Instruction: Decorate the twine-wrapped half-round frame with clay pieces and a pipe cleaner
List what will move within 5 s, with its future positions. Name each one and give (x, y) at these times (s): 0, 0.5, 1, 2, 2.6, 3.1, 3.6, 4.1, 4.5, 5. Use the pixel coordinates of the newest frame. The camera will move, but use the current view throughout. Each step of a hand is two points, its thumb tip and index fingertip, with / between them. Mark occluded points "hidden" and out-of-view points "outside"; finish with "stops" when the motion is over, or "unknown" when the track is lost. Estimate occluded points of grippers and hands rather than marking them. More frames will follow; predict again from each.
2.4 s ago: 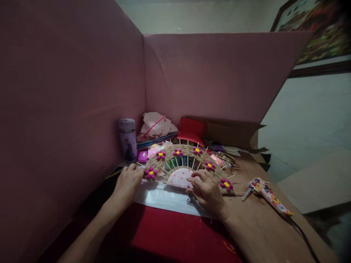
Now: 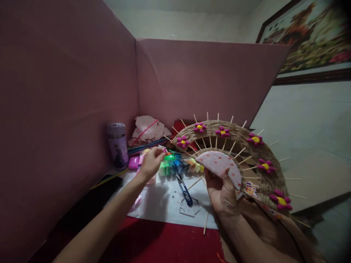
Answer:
twine-wrapped half-round frame with clay flowers: (223, 145) (220, 147) (218, 150) (223, 149) (194, 154) (183, 157) (182, 158) stops
small clear bag of green clay: hidden hidden hidden (170, 143) (169, 130) (184, 174) (179, 175) (182, 179) (187, 191) (183, 190)
left hand: (162, 154)/(164, 153) (178, 159)/(180, 161) (165, 145)/(165, 149) (168, 139)/(169, 141) (164, 126)/(164, 131) (179, 168)/(180, 172) (174, 171)/(175, 175) (176, 172)/(177, 176) (188, 183)/(188, 183) (189, 181)/(185, 183)
right hand: (225, 167)/(219, 160) (225, 166)/(220, 163) (224, 166)/(220, 164) (230, 166)/(222, 163) (198, 171)/(196, 173) (188, 174)/(186, 175) (188, 178)/(185, 193) (194, 182)/(194, 193) (192, 180)/(192, 183) (196, 177)/(194, 185)

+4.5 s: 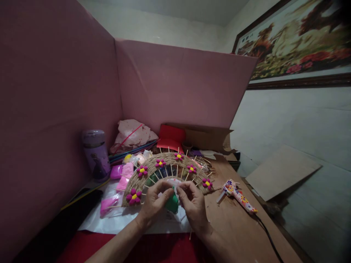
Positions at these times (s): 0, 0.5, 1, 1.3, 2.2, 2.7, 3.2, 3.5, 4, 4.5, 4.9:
small clear bag of green clay: (173, 199) (168, 199) (168, 202) (167, 202) (179, 182) (172, 181) (171, 186) (170, 184) (170, 184) (170, 188) (170, 189)
left hand: (174, 190)/(173, 190) (174, 189)/(171, 191) (174, 189)/(170, 195) (174, 190)/(169, 197) (174, 193)/(175, 201) (172, 194)/(170, 203) (170, 194)/(169, 204) (170, 192)/(169, 202) (172, 195)/(173, 200) (168, 183)/(168, 181) (166, 183)/(165, 180)
right hand: (177, 188)/(178, 190) (181, 184)/(179, 192) (178, 187)/(178, 196) (176, 191)/(175, 196) (176, 196)/(172, 196) (176, 196)/(173, 199) (183, 192)/(181, 199) (178, 197)/(170, 191) (180, 193)/(171, 184) (180, 194)/(172, 186) (178, 196)/(171, 184)

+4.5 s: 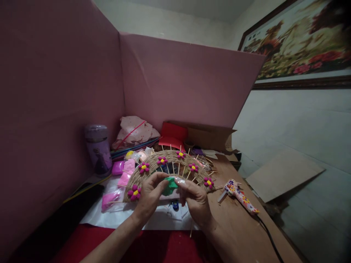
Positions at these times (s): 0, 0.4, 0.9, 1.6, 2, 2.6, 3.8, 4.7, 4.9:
right hand: (182, 191)/(174, 183) (180, 193)/(173, 181) (179, 194)/(173, 184) (178, 192)/(172, 181) (181, 195)/(173, 186) (180, 198)/(171, 189) (177, 193)/(171, 183) (171, 197)/(172, 200) (174, 192)/(174, 194)

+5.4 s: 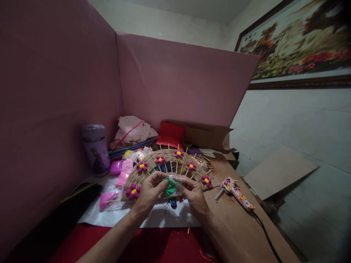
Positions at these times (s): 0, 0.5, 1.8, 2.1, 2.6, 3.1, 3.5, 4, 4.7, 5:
small clear bag of green clay: (171, 188) (169, 189) (169, 185) (168, 184) (167, 184) (160, 179) (161, 180) (161, 181) stops
small piece of green clay: hidden hidden hidden (180, 185) (185, 179) (189, 173) (187, 175) (185, 177) hidden hidden
left hand: (171, 180)/(169, 178) (172, 186)/(167, 182) (175, 188)/(169, 182) (173, 183)/(167, 179) (172, 183)/(166, 179) (164, 175)/(158, 172) (165, 176)/(159, 172) (165, 177)/(159, 173) (169, 180)/(164, 177) (167, 178)/(163, 176)
right hand: (176, 185)/(173, 179) (172, 192)/(170, 183) (174, 190)/(173, 190) (176, 185)/(176, 187) (175, 190)/(171, 187) (187, 174)/(188, 172) (186, 177)/(183, 170) (182, 177)/(180, 175) (186, 173)/(182, 174) (189, 172)/(182, 175)

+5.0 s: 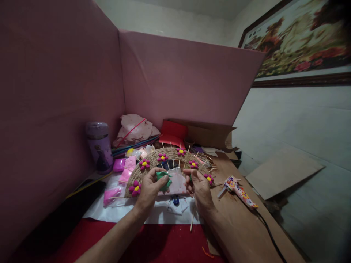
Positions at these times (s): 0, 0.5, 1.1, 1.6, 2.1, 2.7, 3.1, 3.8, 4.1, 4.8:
small clear bag of green clay: (166, 180) (168, 180) (169, 181) (167, 181) (166, 180) (172, 192) (172, 196) (175, 195) (175, 195) (177, 197)
left hand: (170, 175)/(166, 173) (171, 177)/(166, 174) (172, 178)/(165, 177) (172, 178)/(165, 176) (169, 176)/(163, 174) (177, 180)/(175, 180) (177, 182)/(177, 185) (176, 181)/(174, 182) (176, 182)/(173, 183) (177, 181)/(176, 185)
right hand: (192, 170)/(185, 172) (183, 177)/(179, 180) (180, 182)/(181, 177) (180, 184)/(180, 177) (178, 186)/(184, 189) (180, 182)/(182, 188) (178, 184)/(180, 190) (180, 182)/(181, 187) (179, 182)/(181, 188) (178, 183)/(179, 191)

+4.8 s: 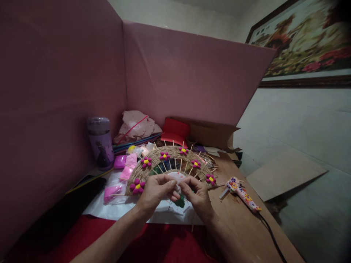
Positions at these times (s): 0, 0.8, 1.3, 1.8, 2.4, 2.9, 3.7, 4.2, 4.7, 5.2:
left hand: (180, 181)/(178, 185) (179, 179)/(178, 186) (181, 183)/(178, 185) (181, 182)/(179, 188) (178, 177)/(178, 187) (181, 181)/(178, 187) (180, 181)/(177, 188) (179, 185)/(177, 193) (179, 182)/(178, 189) (181, 185)/(178, 187)

